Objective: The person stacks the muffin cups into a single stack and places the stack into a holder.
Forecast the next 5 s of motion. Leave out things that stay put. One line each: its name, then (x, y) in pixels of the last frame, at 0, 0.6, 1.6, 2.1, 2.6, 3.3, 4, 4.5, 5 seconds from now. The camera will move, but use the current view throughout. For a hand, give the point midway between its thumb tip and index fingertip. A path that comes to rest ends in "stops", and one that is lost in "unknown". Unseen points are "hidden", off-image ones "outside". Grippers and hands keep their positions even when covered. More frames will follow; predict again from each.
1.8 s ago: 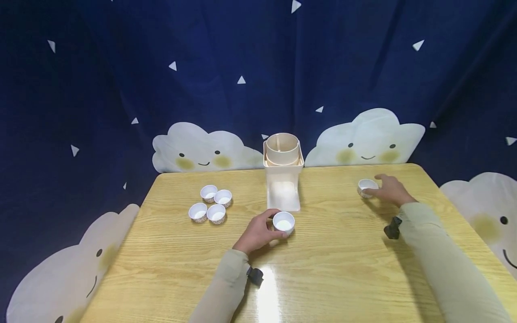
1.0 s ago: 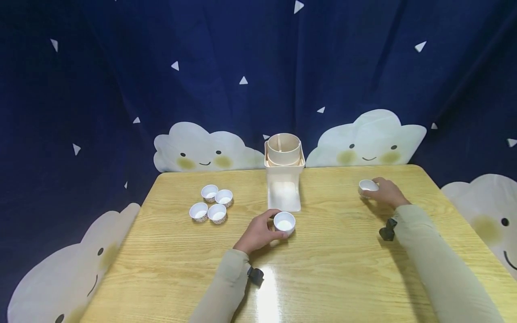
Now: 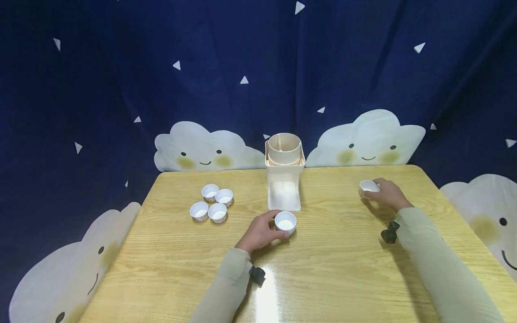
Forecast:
white paper muffin cup: (369, 188) (364, 186) (347, 186) (336, 191) (326, 196) (315, 202) (302, 209) (294, 212) (290, 215)
right hand: (369, 188) (363, 186) (346, 186) (335, 192) (326, 197) (317, 202) (304, 209) (295, 212) (289, 215)

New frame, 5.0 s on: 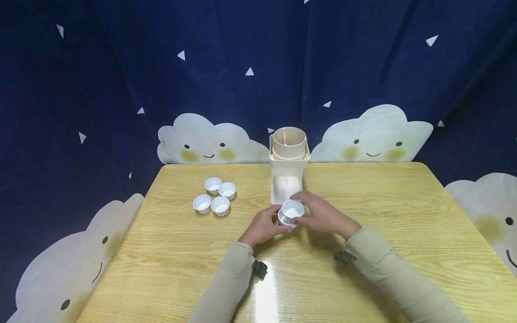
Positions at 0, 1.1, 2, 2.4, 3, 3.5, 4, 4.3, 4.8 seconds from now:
left hand: (293, 219) (292, 218) (292, 219) (273, 217) (259, 221) (257, 227) stops

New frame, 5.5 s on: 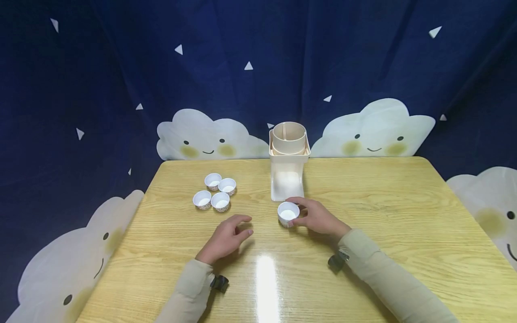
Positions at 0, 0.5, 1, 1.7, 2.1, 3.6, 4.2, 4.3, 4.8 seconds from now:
white paper muffin cup: (202, 200) (202, 200) (202, 200) (202, 200) (202, 199) (211, 200) (238, 203) (243, 204) (264, 205)
left hand: (254, 224) (239, 212) (206, 196) (206, 197) (206, 197) (214, 199) (241, 203) (246, 203) (268, 204)

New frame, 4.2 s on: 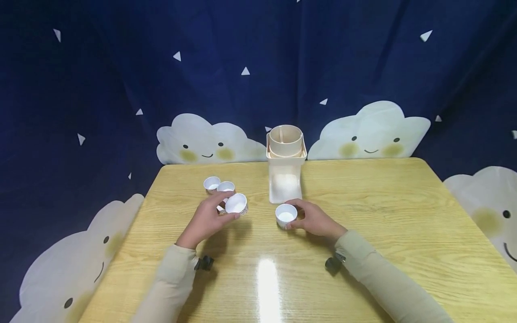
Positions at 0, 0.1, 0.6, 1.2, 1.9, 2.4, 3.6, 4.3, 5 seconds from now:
white paper muffin cup: (236, 205) (241, 205) (261, 207) (278, 207) (284, 210) stops
left hand: (239, 205) (244, 205) (265, 205) (281, 206) (288, 207) (289, 210) (288, 211) (281, 208) (256, 202)

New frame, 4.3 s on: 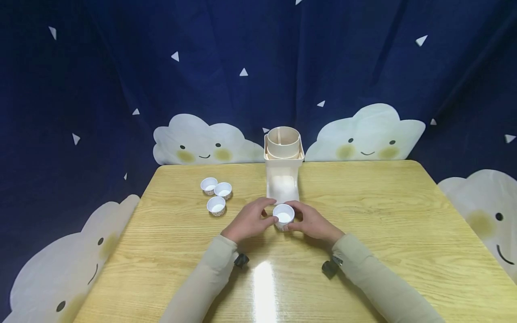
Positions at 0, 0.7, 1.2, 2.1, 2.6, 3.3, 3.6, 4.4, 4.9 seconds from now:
left hand: (279, 209) (253, 203) (236, 200) (213, 200) (213, 203) (218, 203) (220, 202) (221, 208) (223, 207)

